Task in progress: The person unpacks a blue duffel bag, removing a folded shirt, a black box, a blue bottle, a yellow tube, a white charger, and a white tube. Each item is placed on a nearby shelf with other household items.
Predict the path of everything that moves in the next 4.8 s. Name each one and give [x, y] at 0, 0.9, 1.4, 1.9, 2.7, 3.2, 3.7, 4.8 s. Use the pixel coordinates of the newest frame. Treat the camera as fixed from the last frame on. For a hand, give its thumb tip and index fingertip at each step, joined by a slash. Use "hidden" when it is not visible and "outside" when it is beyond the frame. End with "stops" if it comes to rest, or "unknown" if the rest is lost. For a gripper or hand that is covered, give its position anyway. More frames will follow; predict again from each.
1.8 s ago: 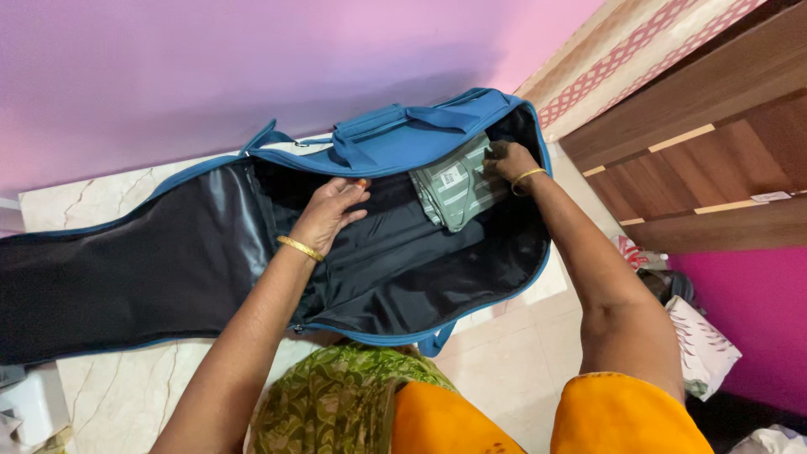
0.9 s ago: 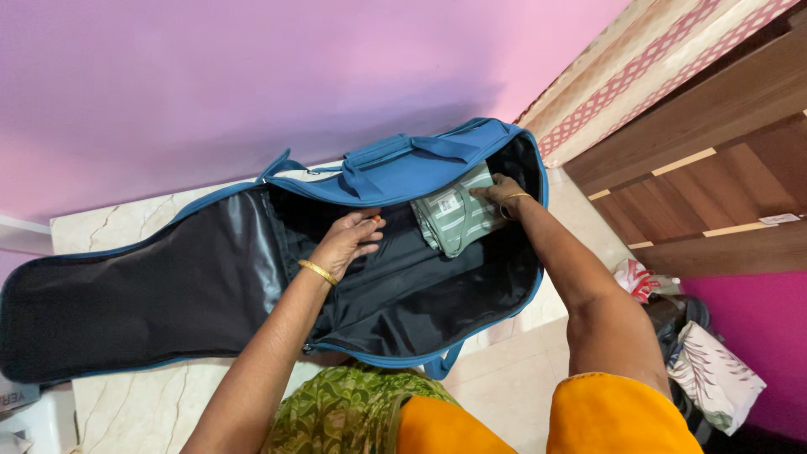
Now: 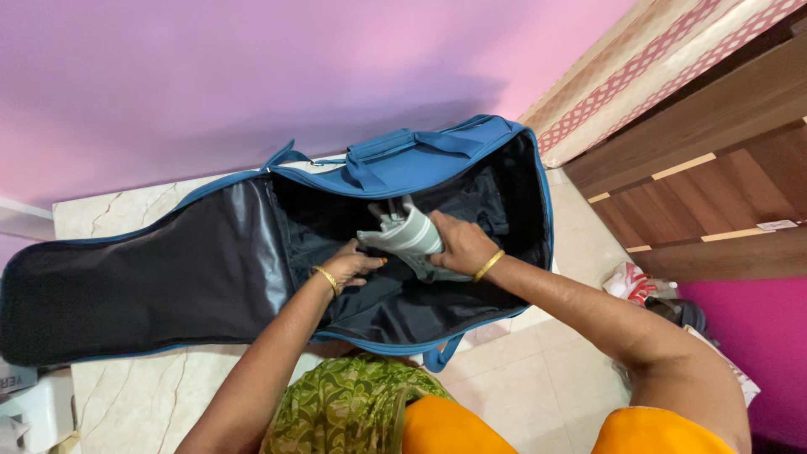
folded green striped shirt: [414, 241] [355, 246] [314, 241] [190, 295] outside outside outside outside
left hand: [383, 260]/[367, 242] [325, 251]/[335, 220] [267, 259]/[266, 232] [165, 342]/[117, 308] outside outside outside outside
right hand: [430, 259]/[427, 223] [396, 275]/[375, 224] [339, 241]/[320, 181] [201, 264]/[185, 223] outside outside outside outside

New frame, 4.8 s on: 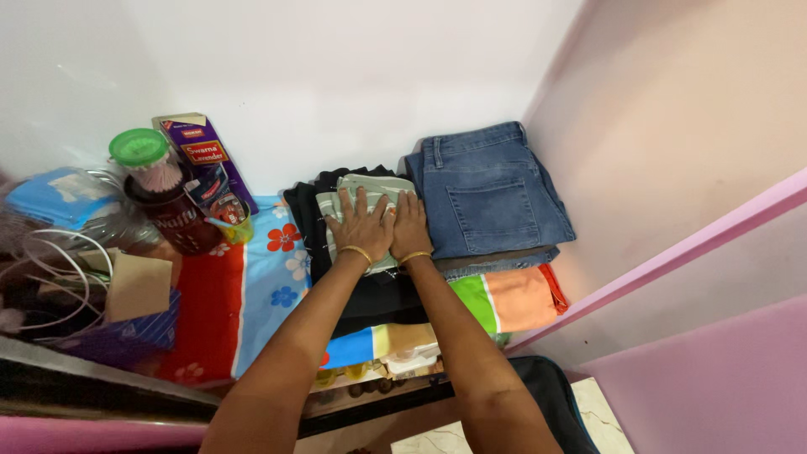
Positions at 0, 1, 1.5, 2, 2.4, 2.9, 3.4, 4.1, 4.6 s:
left hand: [391, 212]/[383, 196] [328, 191]/[306, 197] [325, 199]/[306, 206] [341, 221]/[296, 212] [416, 229]/[402, 191] [411, 224]/[401, 190] [407, 222]/[400, 189] [329, 173]/[321, 178] [326, 184]/[317, 187]
right hand: [389, 215]/[401, 193] [361, 240]/[371, 211] [367, 239]/[375, 210] [371, 239]/[381, 208] [433, 216]/[439, 190] [427, 215]/[439, 189] [408, 245]/[412, 213] [369, 247]/[370, 215] [368, 249]/[370, 220]

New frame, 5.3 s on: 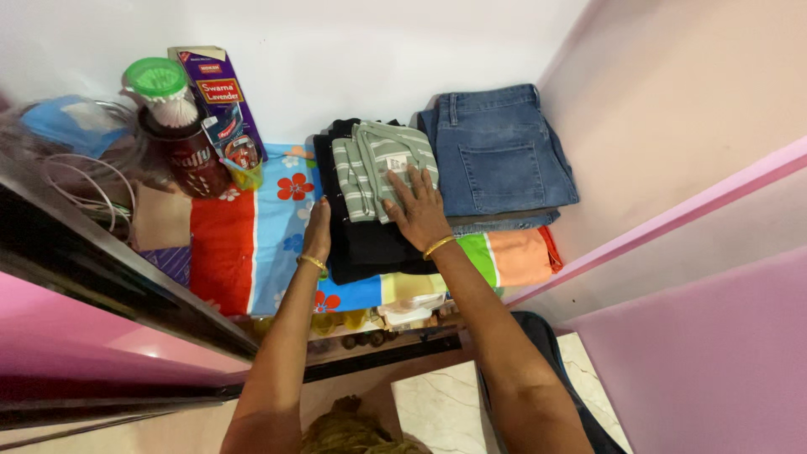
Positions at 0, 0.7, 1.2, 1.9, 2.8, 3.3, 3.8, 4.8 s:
blue duffel bag: [561, 385] [561, 385] [561, 385] [561, 385] outside outside outside outside
left hand: [324, 201]/[322, 198] [377, 285]/[342, 251] [467, 356]/[464, 320] [541, 437]/[538, 408] [601, 440]/[607, 422] outside outside outside
right hand: [388, 204]/[390, 172] [446, 290]/[451, 267] [489, 335]/[496, 314] outside outside outside outside outside

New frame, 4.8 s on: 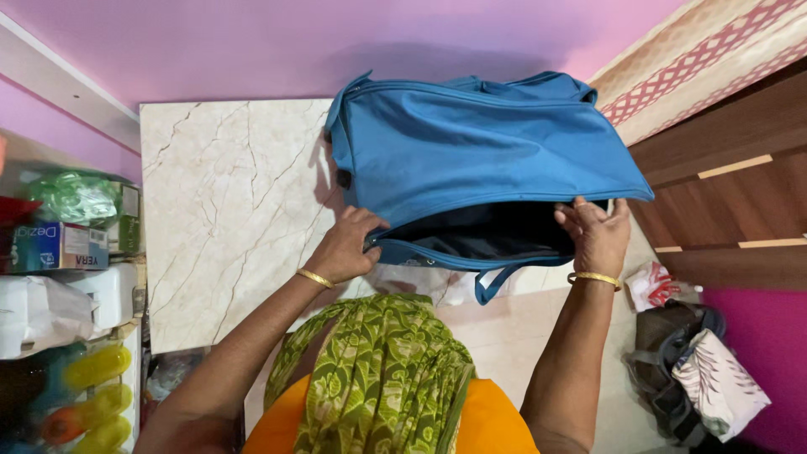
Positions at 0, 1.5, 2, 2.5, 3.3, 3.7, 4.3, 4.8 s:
blue duffel bag: [479, 170] [492, 168] [486, 164] [495, 166] [460, 166] [437, 193] [451, 206] [473, 206]
left hand: [377, 251]/[384, 226] [390, 247]/[392, 222] [398, 247]/[388, 223] [438, 245]/[432, 216] [459, 235]/[454, 225] [419, 264]/[420, 252] [409, 293]/[410, 275] [343, 152]/[340, 135]
right hand: [579, 201]/[606, 186] [398, 235]/[402, 229] [441, 223]/[450, 215] [544, 218]/[559, 226] [614, 222]/[627, 231] [597, 226]/[607, 237] [616, 238]/[627, 249] [447, 138]/[441, 134]

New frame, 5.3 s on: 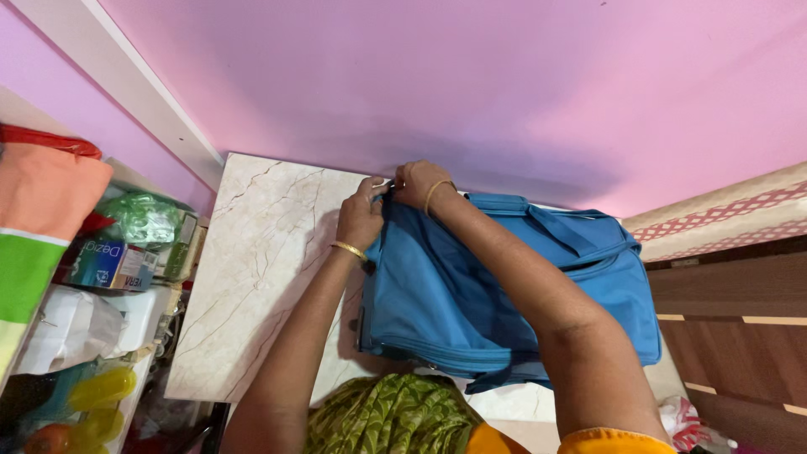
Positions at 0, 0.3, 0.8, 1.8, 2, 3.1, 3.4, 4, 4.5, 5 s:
blue duffel bag: [498, 290] [499, 289] [502, 289] [492, 296] [490, 298] [514, 314] [512, 312] [511, 307] [519, 311] [521, 311]
left hand: [376, 203]/[379, 181] [380, 202]/[378, 186] [374, 199]/[376, 185] [396, 209]/[393, 197] [392, 206]/[397, 193] [473, 266]/[472, 246] [467, 265]/[470, 254] [471, 233]/[477, 231] [470, 220]/[479, 216] [470, 214]/[478, 213]
right hand: [397, 195]/[402, 186] [401, 189]/[398, 184] [396, 190]/[398, 180] [410, 198]/[414, 194] [421, 205]/[429, 201] [510, 268]/[500, 261] [484, 279]/[488, 270] [511, 241]/[509, 229] [605, 242]/[596, 233] [628, 266]/[621, 259]

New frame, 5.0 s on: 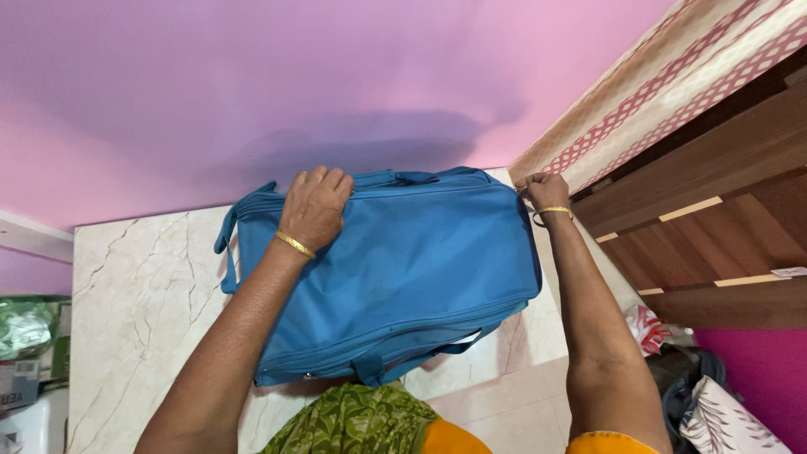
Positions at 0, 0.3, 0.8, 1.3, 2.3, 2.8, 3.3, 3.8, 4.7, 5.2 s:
blue duffel bag: [388, 271] [387, 269] [360, 282] [331, 304] [369, 311] [369, 311] [369, 311] [369, 311] [418, 333] [299, 405]
left hand: [337, 194]/[344, 191] [349, 191]/[344, 190] [252, 247]/[232, 228] [240, 353]/[236, 334] [243, 388]/[249, 377] unknown
right hand: [528, 189]/[521, 185] [527, 189]/[520, 183] [530, 192]/[531, 186] [526, 287]/[513, 278] outside unknown

